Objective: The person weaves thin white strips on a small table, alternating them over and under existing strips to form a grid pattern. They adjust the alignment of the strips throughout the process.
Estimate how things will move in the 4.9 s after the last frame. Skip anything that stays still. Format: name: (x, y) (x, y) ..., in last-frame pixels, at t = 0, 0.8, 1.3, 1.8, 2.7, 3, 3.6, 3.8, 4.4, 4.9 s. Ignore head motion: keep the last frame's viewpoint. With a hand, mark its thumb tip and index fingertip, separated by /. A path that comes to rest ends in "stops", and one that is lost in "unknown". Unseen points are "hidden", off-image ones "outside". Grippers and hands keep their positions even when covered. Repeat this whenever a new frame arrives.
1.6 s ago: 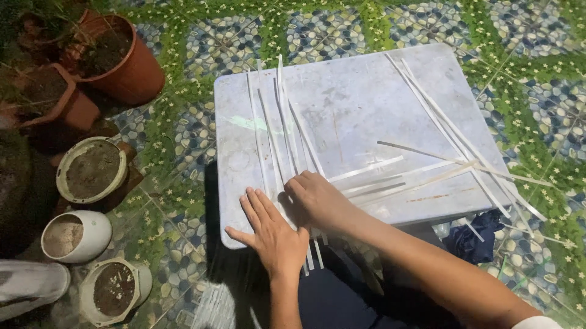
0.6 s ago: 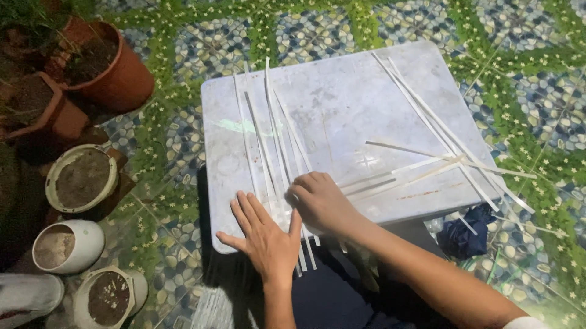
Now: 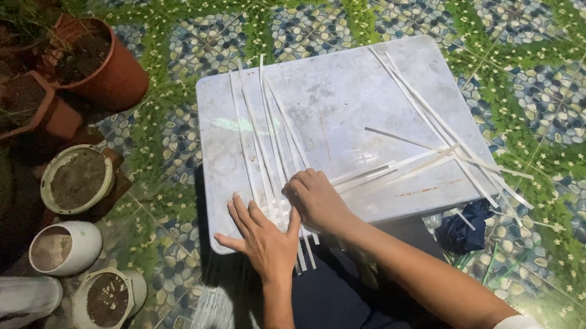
thin white strip: (328, 184) (341, 187) (345, 183) (340, 183) stops
woven grid of white strips: (280, 210) (295, 205) stops
left hand: (293, 208)/(251, 202) (306, 195)/(290, 163) (312, 192)/(309, 165) stops
right hand: (290, 195)/(290, 194) (332, 208)/(324, 184) (334, 227)/(314, 184) (333, 222)/(321, 183) (339, 211)/(330, 194) (333, 223)/(332, 184) (352, 220)/(365, 175) (369, 210)/(378, 168) (446, 134)/(446, 123) (432, 122)/(429, 122)

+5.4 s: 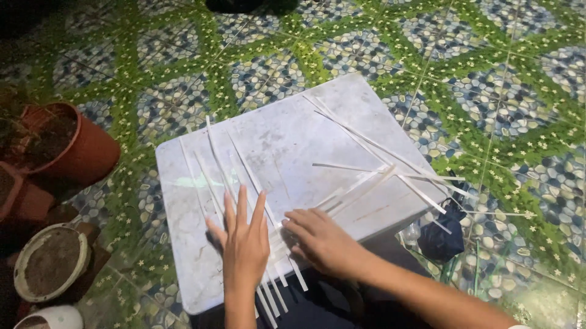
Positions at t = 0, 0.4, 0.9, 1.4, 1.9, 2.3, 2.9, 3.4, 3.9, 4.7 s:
thin white strip: (389, 173) (389, 173) (389, 173) (389, 173) (389, 173) (389, 173) (389, 173) (389, 173) (398, 174) (400, 156)
woven grid of white strips: (260, 249) (256, 254) (253, 256) (252, 257) (247, 256) (242, 255) (255, 246) stops
left hand: (265, 219)/(265, 192) (264, 202)/(268, 181) (260, 200)/(265, 179) (258, 199)/(263, 179) (236, 218)/(235, 193) (234, 219)/(236, 196) (226, 218)/(224, 193) (276, 251)/(261, 218) (292, 255)/(265, 222) (289, 253)/(279, 224)
right hand: (293, 245)/(286, 222) (263, 254)/(267, 228) (263, 252)/(270, 230) (264, 259)/(268, 231) (260, 283)/(253, 247) (243, 285)/(237, 250) (246, 287)/(234, 250) (346, 171)/(346, 147) (354, 166)/(351, 173) (360, 143)/(358, 137)

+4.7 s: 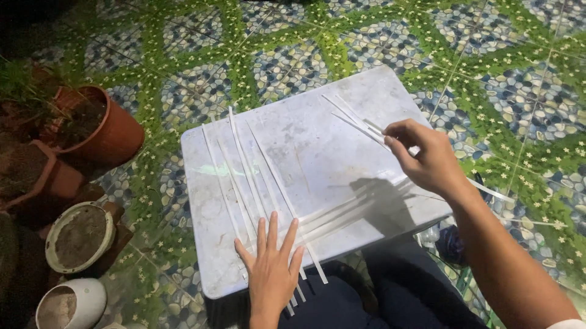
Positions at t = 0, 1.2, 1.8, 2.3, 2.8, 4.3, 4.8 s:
thin white strip: (428, 157) (391, 191) (364, 195) (356, 202) (353, 204) (327, 193) (326, 193)
left hand: (305, 248)/(297, 219) (292, 238)/(279, 211) (290, 238)/(273, 212) (293, 237)/(263, 212) (294, 237)/(264, 212) (291, 237)/(258, 224) (292, 238)/(262, 227)
right hand: (387, 142)/(385, 136) (319, 206)/(319, 206) (297, 211)/(303, 217) (299, 209)/(293, 212) (291, 210)/(289, 212) (276, 205)/(280, 216) (276, 201)/(285, 216)

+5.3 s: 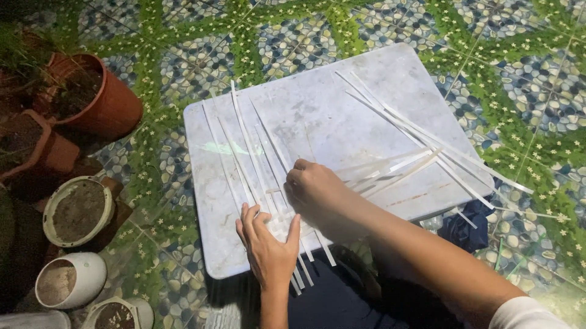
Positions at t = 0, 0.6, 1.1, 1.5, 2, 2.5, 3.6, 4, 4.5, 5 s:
thin white strip: (348, 175) (339, 188) (333, 191) (328, 188) (322, 169) (311, 166) (321, 181) (319, 180) (318, 184) (315, 187)
left hand: (297, 218)/(271, 219) (279, 218)/(268, 211) (277, 219)/(267, 212) (275, 219)/(265, 212) (274, 221)/(265, 212) (272, 221)/(258, 209) (270, 222)/(249, 210) (265, 224)/(260, 219) (258, 233)/(236, 225) (264, 234)/(241, 217)
right hand: (287, 182)/(296, 197) (268, 184)/(275, 185) (269, 175)/(274, 177) (261, 174)/(269, 175) (266, 178)/(276, 188) (268, 186)/(272, 192) (259, 201)/(258, 193) (260, 199)/(264, 191) (254, 199)/(262, 189) (251, 200)/(260, 188)

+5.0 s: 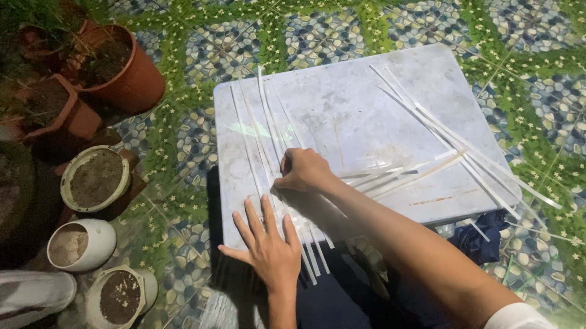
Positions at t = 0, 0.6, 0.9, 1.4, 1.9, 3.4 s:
thin white strip: (341, 178) (343, 172) (343, 172) (338, 170) (330, 172) (329, 173)
right hand: (276, 184)/(286, 173) (279, 184)/(287, 172) (276, 185)/(287, 172) (276, 186)/(278, 182) (277, 182)/(280, 179) (275, 190)/(279, 190)

